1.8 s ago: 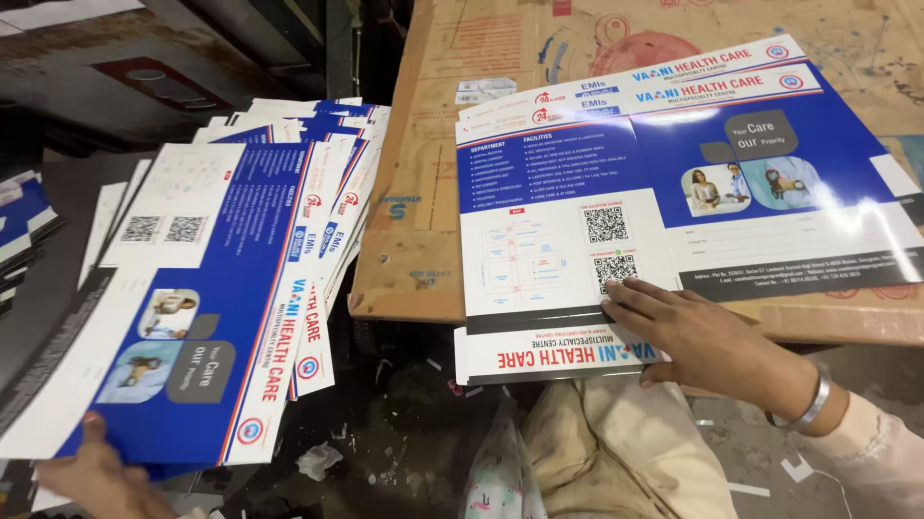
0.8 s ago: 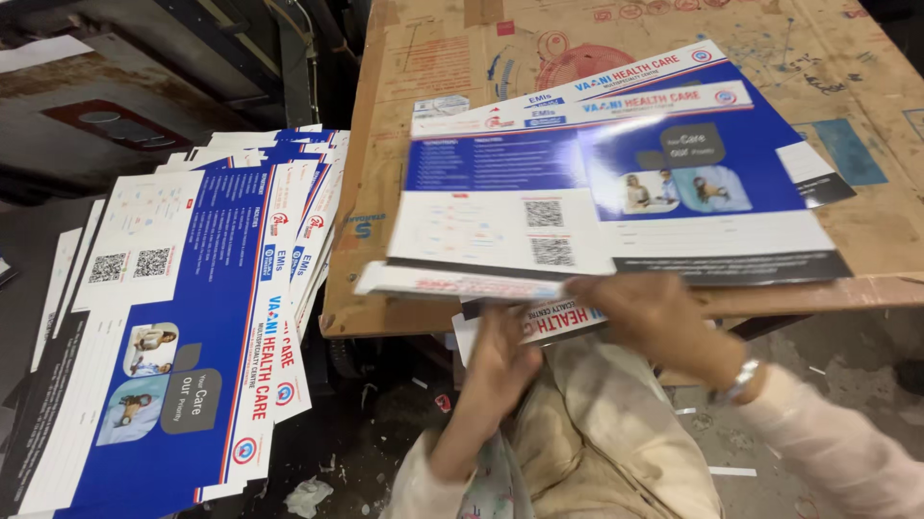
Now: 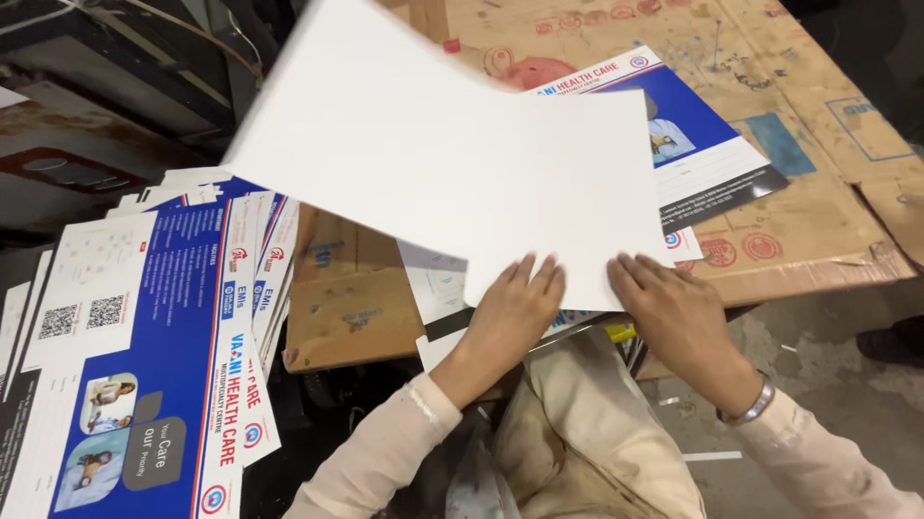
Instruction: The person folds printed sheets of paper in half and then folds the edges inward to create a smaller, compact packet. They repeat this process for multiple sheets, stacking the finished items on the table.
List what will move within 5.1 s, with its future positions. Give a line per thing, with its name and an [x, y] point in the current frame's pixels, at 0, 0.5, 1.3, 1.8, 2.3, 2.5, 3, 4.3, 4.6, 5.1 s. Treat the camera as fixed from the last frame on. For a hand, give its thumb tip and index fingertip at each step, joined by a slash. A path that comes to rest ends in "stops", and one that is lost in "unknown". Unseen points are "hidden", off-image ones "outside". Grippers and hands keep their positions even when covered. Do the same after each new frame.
blue and white printed folder sheet: [469, 173] [488, 195] [492, 186] [483, 189] [641, 156] [658, 147] [652, 146] [654, 142] [637, 150] [616, 155]
left hand: [542, 298]/[555, 263] [507, 291]/[493, 282] [575, 258]/[570, 209] [528, 272]/[517, 229] [496, 211]/[501, 194] [527, 261]/[525, 235] [544, 310]/[545, 291] [535, 316]/[547, 262] [530, 298]/[531, 286] [522, 296]/[526, 290]
right hand: [628, 295]/[611, 259] [634, 302]/[627, 280] [533, 253]/[542, 196] [646, 263]/[666, 232] [583, 304]/[580, 301] [557, 299]/[550, 285] [574, 304]/[569, 293] [566, 273]/[566, 273] [562, 275]/[561, 272] [541, 294]/[541, 286]

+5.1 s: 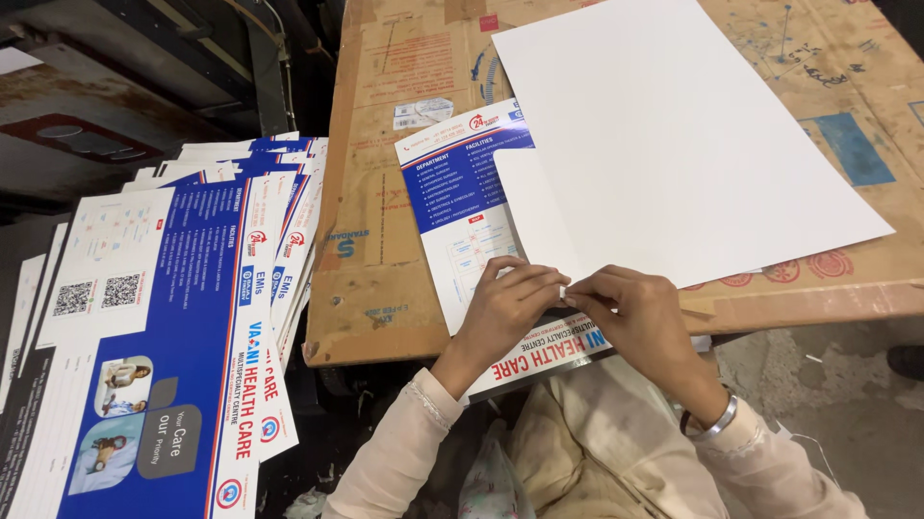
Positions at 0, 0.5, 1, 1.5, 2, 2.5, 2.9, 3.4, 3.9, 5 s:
blue and white printed folder sheet: [667, 151] [633, 146] [616, 143] [609, 144] [518, 171] [477, 190] [483, 184] [481, 186] [490, 177] [490, 179]
left hand: [553, 299]/[558, 292] [551, 301]/[558, 295] [551, 302]/[557, 293] [557, 298]/[555, 288] [585, 320]/[579, 286] [491, 269]/[464, 251] [501, 262]/[481, 220] [500, 260]/[498, 221] [494, 264]/[495, 226] [524, 224]/[511, 181]
right hand: [575, 298]/[575, 290] [580, 301]/[579, 289] [575, 305]/[580, 296] [766, 312]/[783, 293] [636, 312]/[636, 299] [661, 298]/[665, 296] [660, 290]/[671, 302] [619, 312]/[649, 270] [518, 361]/[566, 270] [478, 295]/[495, 211]

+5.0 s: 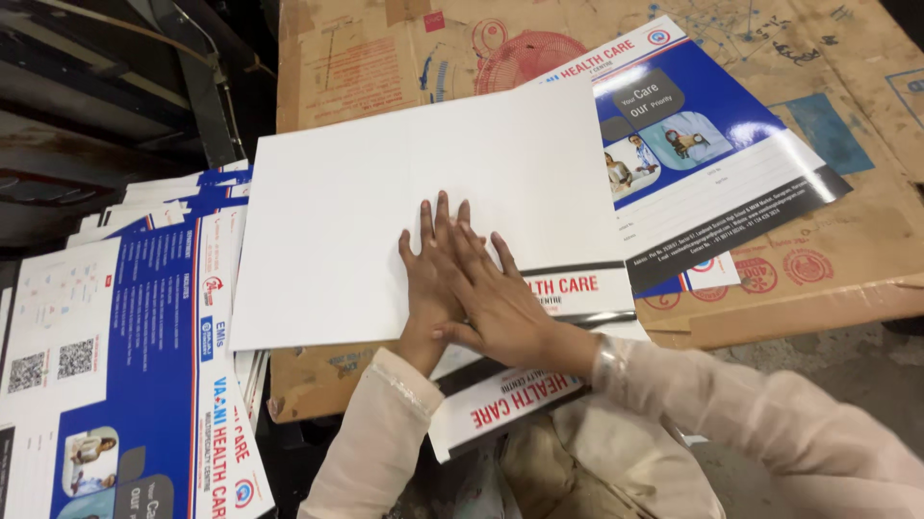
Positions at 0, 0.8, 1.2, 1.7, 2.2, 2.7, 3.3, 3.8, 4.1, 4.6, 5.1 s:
blue and white printed folder sheet: [430, 216] [475, 246] [365, 313] [318, 351] [107, 477] [109, 410] stops
blue and white printed folder sheet: [664, 173] [664, 173] [664, 173] [664, 173] [664, 173] [570, 241] [382, 243] [406, 188] [480, 215] [457, 200] [471, 215]
left hand: [483, 246]/[465, 202] [414, 308]/[373, 263] outside/[49, 463] outside outside outside [494, 483]/[450, 408] [567, 338]/[583, 300] [541, 345]/[554, 317] [521, 277]/[487, 237] [525, 284]/[518, 232]
right hand: [438, 336]/[446, 244] [649, 394]/[605, 334] [593, 340]/[553, 277] [537, 162]/[520, 75] [548, 383]/[502, 353] [553, 404]/[514, 386] [512, 425]/[470, 410] [610, 387]/[609, 355] [649, 351]/[619, 320] [613, 289]/[615, 254] [482, 332]/[478, 258]

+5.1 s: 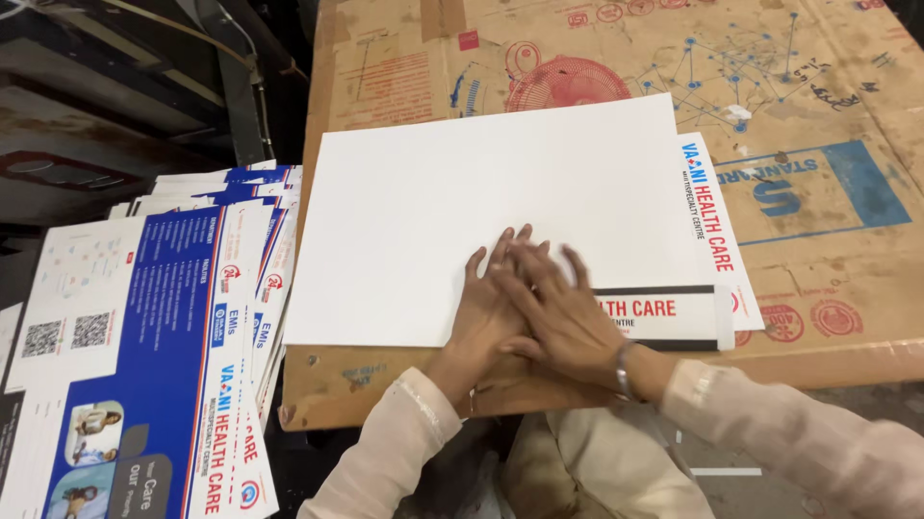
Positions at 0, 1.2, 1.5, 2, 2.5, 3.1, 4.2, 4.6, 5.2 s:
blue and white printed folder sheet: [498, 223] [671, 170] [669, 166] [675, 166] [677, 169] [639, 165] [633, 174] stops
left hand: [544, 298]/[543, 245] [567, 366]/[572, 334] [549, 334]/[551, 312] [548, 339]/[523, 278] [544, 365]/[545, 293] [558, 321]/[564, 311] [556, 329]/[564, 324] [551, 330]/[565, 323] [549, 331]/[564, 323]
right hand: [500, 342]/[502, 267] [585, 359]/[584, 344] [578, 325]/[572, 316] [572, 332]/[589, 307] [591, 324]/[590, 305] [586, 336]/[580, 318] [583, 343]/[580, 326] [587, 331]/[594, 324] [578, 346]/[579, 331]

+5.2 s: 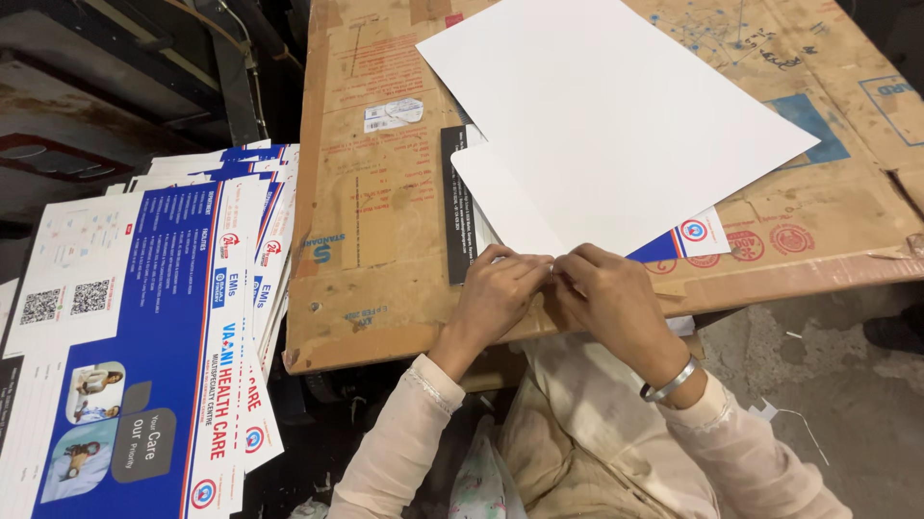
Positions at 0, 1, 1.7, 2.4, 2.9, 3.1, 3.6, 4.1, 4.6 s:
blue and white printed folder sheet: [599, 130] [601, 145] [509, 200] [497, 198] [492, 207] [499, 204] [503, 195] [495, 202] [494, 201]
left hand: [534, 278]/[547, 268] [591, 289]/[596, 281] [526, 276]/[513, 267] [534, 275]/[562, 244] [594, 279]/[610, 244] [589, 273]/[600, 231] [611, 276]/[616, 232] [560, 237]/[552, 198] [543, 240]/[536, 204]
right hand: [560, 282]/[561, 269] [790, 352]/[834, 324] [712, 299]/[713, 290] [700, 291]/[713, 283] [667, 354]/[705, 288] [557, 381]/[606, 292] [604, 359]/[674, 272] [598, 360]/[664, 276] [572, 364]/[630, 274]

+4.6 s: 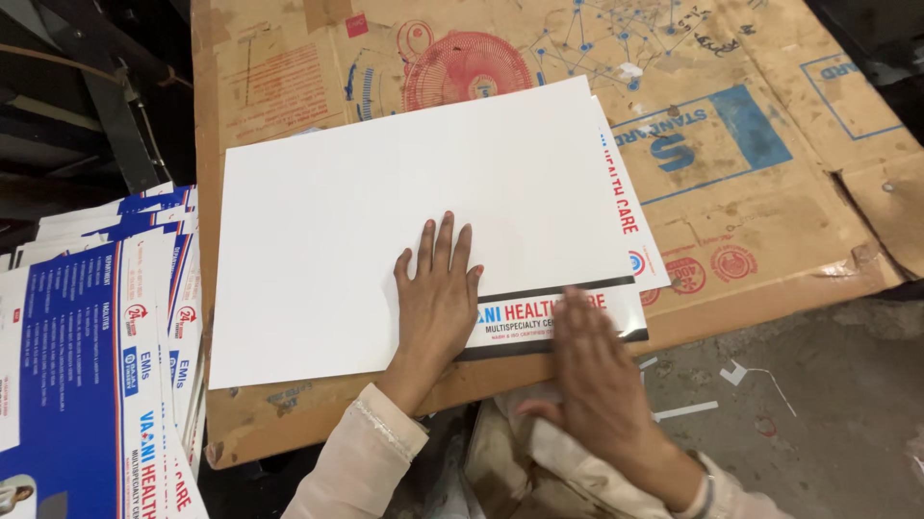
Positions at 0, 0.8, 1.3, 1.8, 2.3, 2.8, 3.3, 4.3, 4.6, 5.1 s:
blue and white printed folder sheet: [411, 238] [460, 215] [432, 190] [450, 226] [425, 191] [436, 190] [420, 219] [412, 199] [427, 221] [454, 210]
left hand: [475, 268]/[462, 229] [600, 325]/[570, 295] [583, 356]/[546, 335] [602, 382]/[605, 359] [593, 389]/[616, 385] [599, 392]/[632, 388] [639, 403]/[668, 382] [663, 380]/[685, 344] [678, 376]/[686, 341] [672, 348]/[664, 327]
right hand: [514, 408]/[564, 303] [629, 363]/[648, 332] [604, 394]/[637, 366] [612, 401]/[656, 350] [619, 392]/[636, 351] [632, 379]/[641, 354] [654, 362]/[657, 352] [677, 370]/[695, 372] [695, 362]/[700, 364] [697, 329]/[697, 336]

